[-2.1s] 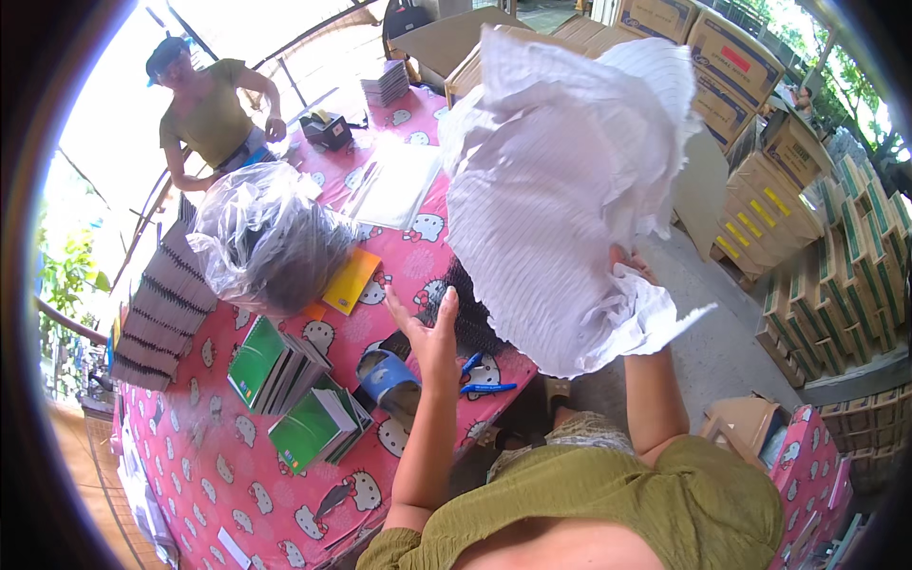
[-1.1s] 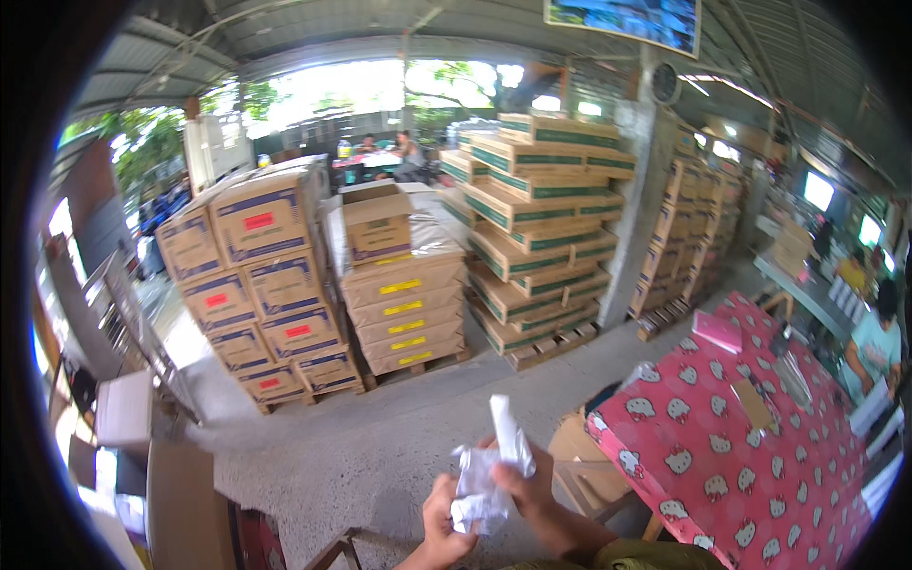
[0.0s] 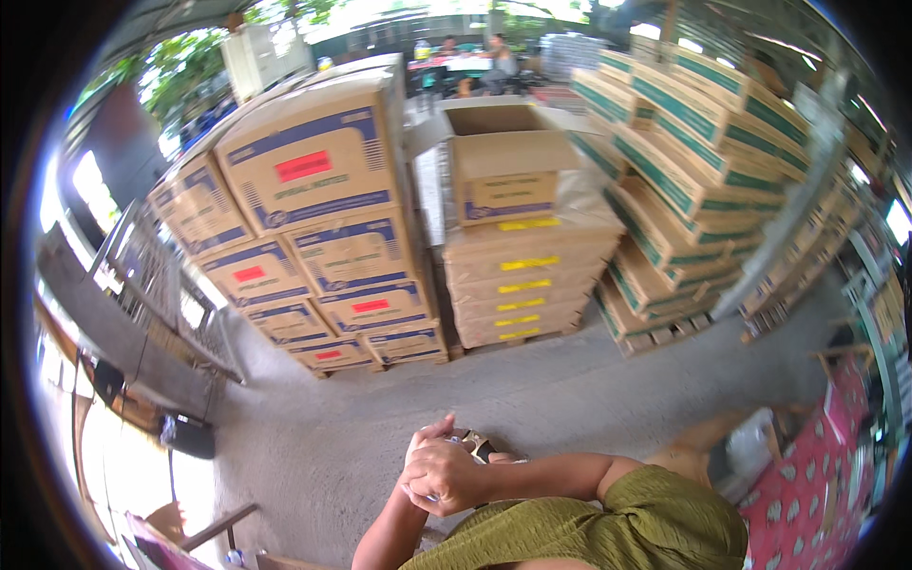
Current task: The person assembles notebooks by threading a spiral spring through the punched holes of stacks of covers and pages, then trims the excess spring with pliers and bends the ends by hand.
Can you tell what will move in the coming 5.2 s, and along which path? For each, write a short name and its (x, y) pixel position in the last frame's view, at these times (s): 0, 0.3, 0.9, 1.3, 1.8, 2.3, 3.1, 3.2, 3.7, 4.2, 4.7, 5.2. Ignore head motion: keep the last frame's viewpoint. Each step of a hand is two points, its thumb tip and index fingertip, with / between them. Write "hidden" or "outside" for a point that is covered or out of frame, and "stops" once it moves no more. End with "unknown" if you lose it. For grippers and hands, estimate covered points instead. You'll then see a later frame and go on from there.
white paper sheet: (425, 467) (349, 403) (232, 430) (148, 380) (135, 415) hidden hidden hidden hidden hidden hidden hidden
left hand: (435, 422)/(452, 428) (338, 370)/(349, 370) (206, 437)/(224, 424) (192, 468)/(201, 466) (202, 503)/(205, 503) (277, 491)/(282, 486) (415, 427)/(415, 428) (436, 435)/(435, 437) (542, 474)/(536, 474) outside outside outside
right hand: (407, 496)/(416, 491) (334, 427)/(342, 419) (225, 426)/(202, 416) (150, 380)/(138, 367) (166, 431)/(159, 437) (85, 411)/(84, 416) (122, 462)/(136, 447) (128, 492)/(138, 476) unknown

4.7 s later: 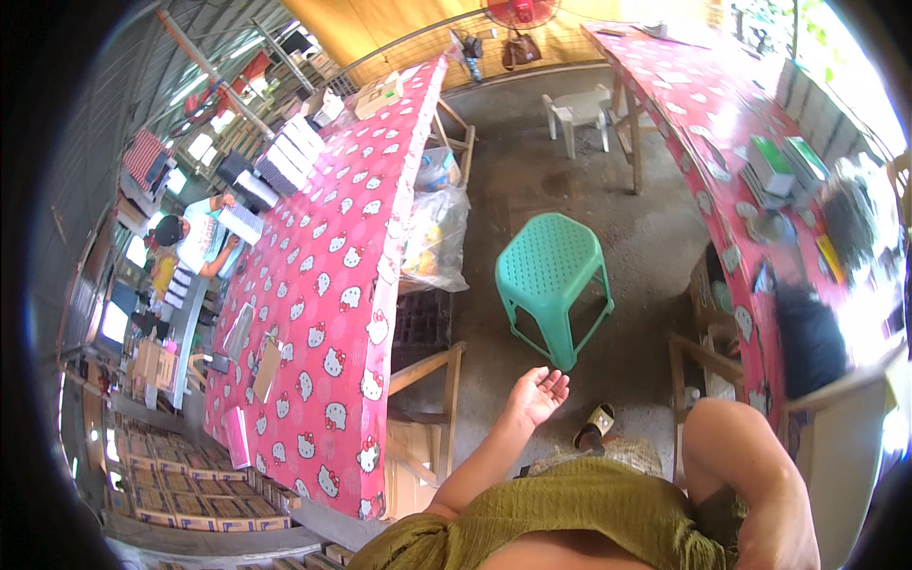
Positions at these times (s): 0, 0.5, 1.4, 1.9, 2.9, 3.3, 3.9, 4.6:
left hand: (545, 369)/(549, 372) (474, 468)/(480, 465) outside outside (262, 514)/(266, 516) (230, 477)/(233, 478) (167, 430)/(169, 430) (156, 411)/(158, 413)

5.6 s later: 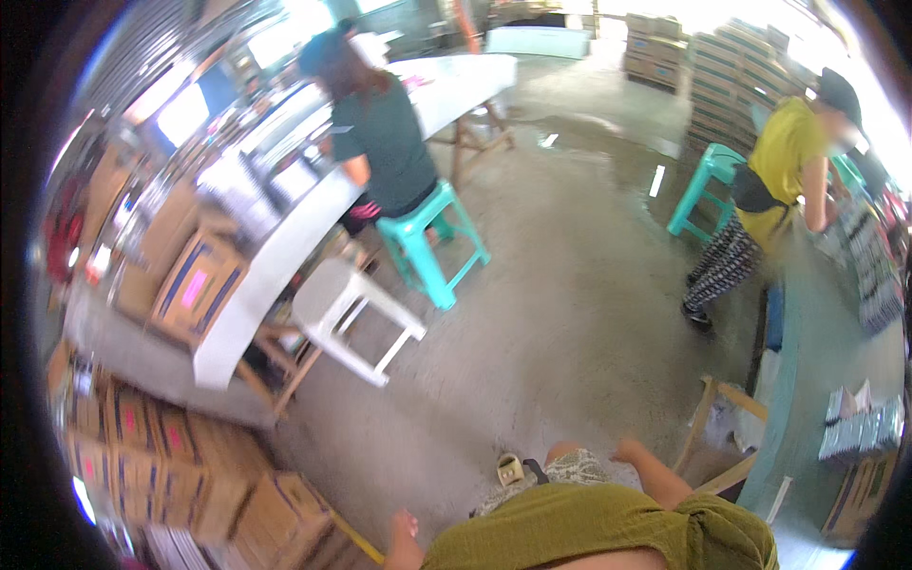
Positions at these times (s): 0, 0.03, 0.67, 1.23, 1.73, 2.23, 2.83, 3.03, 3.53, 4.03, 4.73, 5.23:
left hand: (407, 510)/(408, 513) (399, 487)/(399, 490) (476, 296)/(480, 303) (496, 167)/(492, 172) (543, 127)/(541, 132) (548, 100)/(545, 101) (584, 81)/(583, 84) (587, 76)/(586, 79) (599, 60)/(598, 61) (616, 57)/(615, 59) (599, 56)/(598, 57) (586, 45)/(585, 46)
right hand: (602, 458)/(613, 449) (607, 458)/(617, 451) (609, 250)/(616, 253) (622, 209)/(631, 220) (626, 141)/(631, 147) (625, 111)/(630, 117) (643, 94)/(646, 97) (635, 60)/(638, 62) (651, 80)/(654, 84) (664, 80)/(666, 84) (656, 27)/(658, 31) (657, 26)/(659, 28)

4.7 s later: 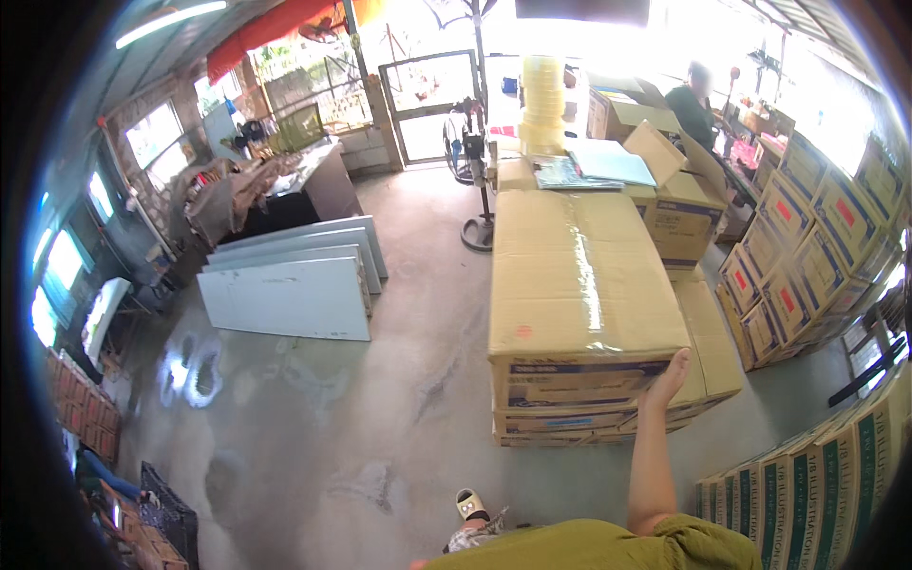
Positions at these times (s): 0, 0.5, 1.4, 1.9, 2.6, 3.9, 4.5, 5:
clear plastic pack of notebook covers: hidden hidden (529, 127) (529, 127) (526, 124) (505, 120) stops
left hand: (429, 552)/(429, 553) (358, 429)/(356, 428) (396, 245)/(395, 248) (439, 156)/(440, 156) (486, 130)/(488, 124) (502, 114)/(503, 120) stops
right hand: (684, 352)/(678, 343) (706, 367)/(697, 347) (479, 388)/(479, 397) (480, 144)/(486, 143) (529, 117)/(532, 118) (503, 119)/(511, 116) stops

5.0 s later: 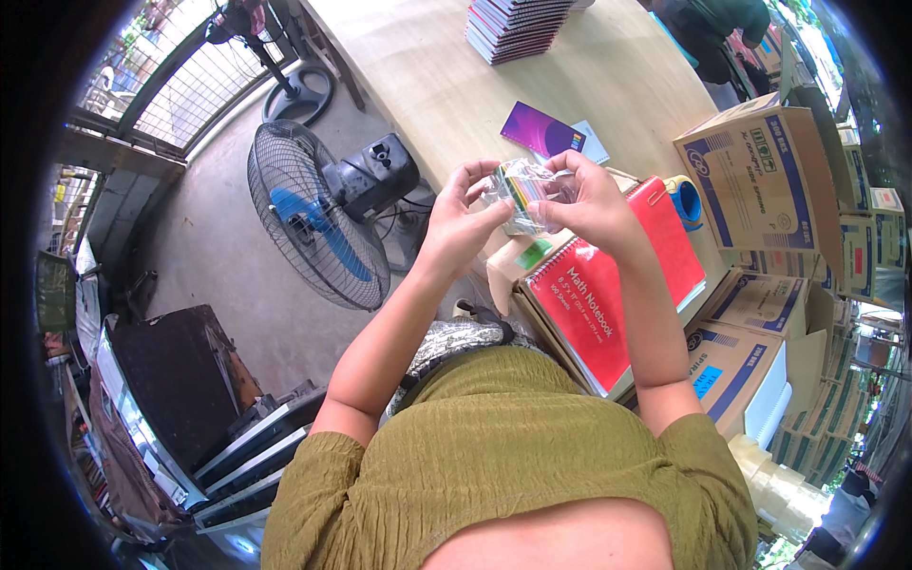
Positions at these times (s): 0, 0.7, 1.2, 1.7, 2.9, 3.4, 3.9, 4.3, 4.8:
clear plastic pack of notebook covers: (523, 194) (515, 193) (524, 191) (534, 197) (528, 228) (543, 226) (526, 220) (514, 212) (515, 209)
yellow punched notebook cover: hidden hidden hidden (548, 184) (541, 226) (563, 213) (695, 239) (562, 306) (546, 303)
left hand: (511, 204)/(494, 165) (519, 206)/(491, 169) (536, 200)/(507, 168) (547, 264)/(522, 157) (535, 253)/(547, 198) (549, 259)/(539, 181) (542, 241)/(532, 173) (532, 243)/(526, 185) (525, 248)/(527, 170)
right hand: (531, 209)/(541, 176) (525, 208)/(541, 175) (541, 199)/(549, 158) (559, 201)/(567, 194) (558, 255)/(558, 237) (578, 241)/(588, 238) (751, 251)/(756, 243) (543, 221)/(567, 203) (515, 236)/(539, 219)

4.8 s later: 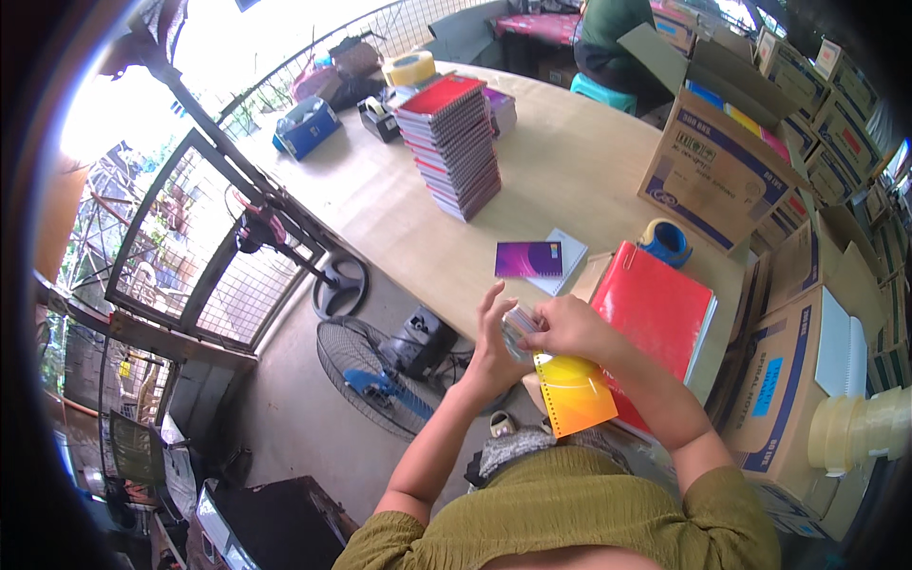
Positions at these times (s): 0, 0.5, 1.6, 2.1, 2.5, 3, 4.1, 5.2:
clear plastic pack of notebook covers: (519, 331) (599, 250) (579, 228) (561, 254) (548, 262) stops
yellow punched notebook cover: (573, 389) (644, 318) (586, 301) (588, 275) (581, 280) (585, 271) (631, 445) (661, 533)
small purple notebook: (529, 259) (534, 259) (546, 265) hidden hidden hidden hidden hidden
left hand: (539, 355)/(509, 300) (512, 288)/(517, 231) (530, 251)/(518, 244) (546, 308)/(518, 249) (538, 301)/(510, 250) (536, 308)/(515, 257) (596, 428)/(597, 413) (646, 524)/(649, 514)
right hand: (525, 350)/(542, 328) (619, 249)/(623, 249) (565, 249)/(576, 239) (568, 248)/(588, 223) (561, 264)/(571, 248) (562, 238)/(578, 222) (658, 420)/(657, 402) (664, 551)/(670, 540)

